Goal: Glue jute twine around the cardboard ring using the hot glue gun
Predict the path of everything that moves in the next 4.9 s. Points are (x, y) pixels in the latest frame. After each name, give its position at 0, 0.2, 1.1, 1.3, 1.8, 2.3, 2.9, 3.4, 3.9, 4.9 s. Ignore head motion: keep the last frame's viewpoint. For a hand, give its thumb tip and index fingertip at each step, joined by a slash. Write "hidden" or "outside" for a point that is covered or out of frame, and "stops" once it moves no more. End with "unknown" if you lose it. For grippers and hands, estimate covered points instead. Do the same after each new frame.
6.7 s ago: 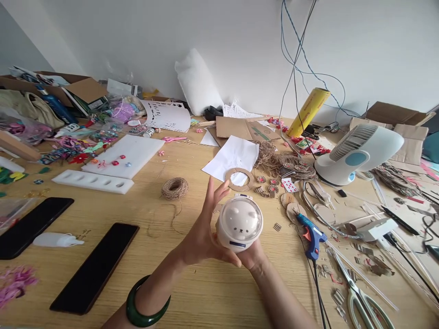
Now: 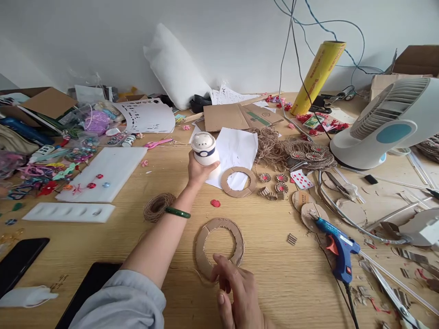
blue hot glue gun: (340, 246) (340, 246) (340, 246) (340, 249) (395, 271) (292, 243) (272, 248) (266, 261) stops
loose jute twine strand: (149, 263) (149, 263) (149, 263) (152, 260) (154, 259) (152, 259) (158, 252) stops
left hand: (218, 163)/(200, 150) (219, 165)/(198, 147) (227, 257)/(229, 255) (240, 265)/(233, 258) (232, 266)/(231, 265) (233, 268)/(233, 262) (228, 260)/(229, 264) (226, 257)/(228, 261) (225, 256)/(227, 261) (228, 266)/(229, 257)
right hand: (219, 298)/(215, 257) (216, 293)/(213, 257) (337, 257)/(349, 268) (333, 256)/(347, 267) (379, 281)/(371, 264) (295, 253)/(287, 243) (279, 260)/(274, 264) (273, 280)/(277, 289) (272, 278)/(281, 291) (272, 281)/(283, 293)

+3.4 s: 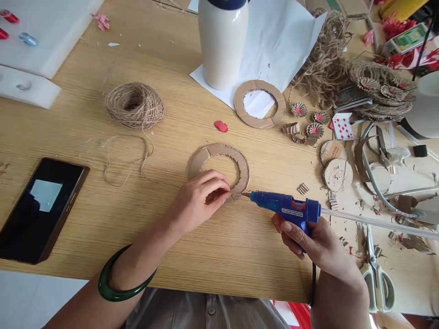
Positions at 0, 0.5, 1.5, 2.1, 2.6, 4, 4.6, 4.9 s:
blue hot glue gun: (289, 207) (285, 206) (284, 207) (284, 208) (280, 210) (277, 211) (289, 207) (289, 205)
left hand: (228, 190)/(230, 194) (227, 189)/(229, 194) (228, 198)/(232, 191) (228, 198)/(232, 191) (229, 198)/(233, 192) (226, 198)/(232, 191) (230, 203)/(232, 193) (228, 198)/(230, 202)
right hand: (282, 223)/(279, 229) (280, 221)/(282, 231) (277, 222)/(281, 232) (276, 224)/(277, 229) (275, 226)/(274, 226) (274, 227)/(273, 229) (284, 223)/(298, 237) (282, 219)/(293, 233)

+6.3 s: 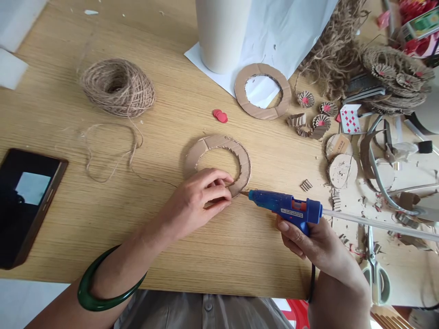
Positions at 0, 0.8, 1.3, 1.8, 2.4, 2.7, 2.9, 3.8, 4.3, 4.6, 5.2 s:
blue hot glue gun: (289, 207) (310, 195) (326, 188) (312, 197) (300, 186) (300, 195) (301, 203) (298, 210) (301, 206) (297, 198) (316, 220)
left hand: (226, 195)/(229, 202) (236, 192)/(237, 197) (235, 201)/(248, 204) (307, 240)/(302, 203) (308, 219)/(295, 210) (313, 233)/(298, 227) (312, 242)/(299, 236) (313, 249)/(300, 246) (319, 250)/(307, 241) (314, 235)/(303, 231) (336, 261)/(315, 246)
right hand: (279, 222)/(289, 235) (297, 205)/(299, 225) (326, 198)/(293, 206) (316, 210)/(280, 205) (366, 248)/(345, 236) (334, 237)/(316, 225) (351, 263)/(331, 239) (347, 263)/(328, 249) (350, 261)/(338, 245) (329, 267)/(324, 280) (297, 260)/(283, 248)

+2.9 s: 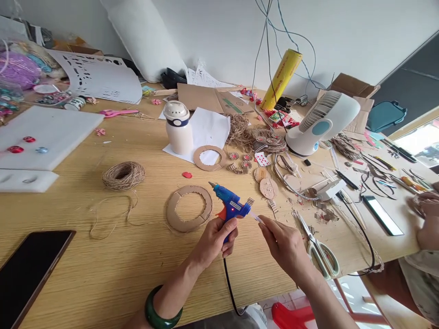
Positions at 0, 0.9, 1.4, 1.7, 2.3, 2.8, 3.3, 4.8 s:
blue hot glue gun: (231, 204) (232, 208) (232, 205) (227, 201) (234, 207) (236, 187) (239, 193) (239, 209)
loose jute twine strand: (121, 215) (121, 215) (121, 215) (121, 215) (121, 215) (121, 215) (138, 211) (136, 213)
left hand: (237, 219)/(241, 225) (239, 223)/(242, 230) (239, 220)/(245, 226) (234, 213)/(240, 220) (240, 218)/(245, 224) (197, 224)/(198, 214) (208, 216)/(205, 216) (205, 221)/(203, 217)
right hand: (261, 225)/(256, 220) (261, 227)/(256, 226) (260, 224)/(256, 220) (253, 232)/(251, 239) (229, 227)/(230, 233) (232, 202)/(230, 200) (236, 202)/(233, 205) (236, 217)/(243, 227)

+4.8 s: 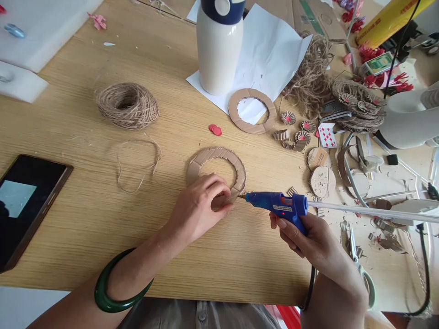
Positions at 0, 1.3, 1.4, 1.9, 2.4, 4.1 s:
blue hot glue gun: (281, 206) (285, 202) (286, 203) (285, 201) (285, 201) (300, 188)
larger cardboard ring: (216, 173) (216, 173) (215, 174) (216, 174) (216, 174) (215, 209)
left hand: (229, 201)/(228, 198) (229, 198)/(230, 202) (230, 199)/(229, 202) (230, 200)/(230, 203) (230, 200)/(229, 203) outside
right hand: (277, 219)/(278, 230) (282, 214)/(276, 222) (282, 215)/(276, 222) (280, 215)/(275, 221) (280, 213)/(276, 222) (289, 199)/(283, 198)

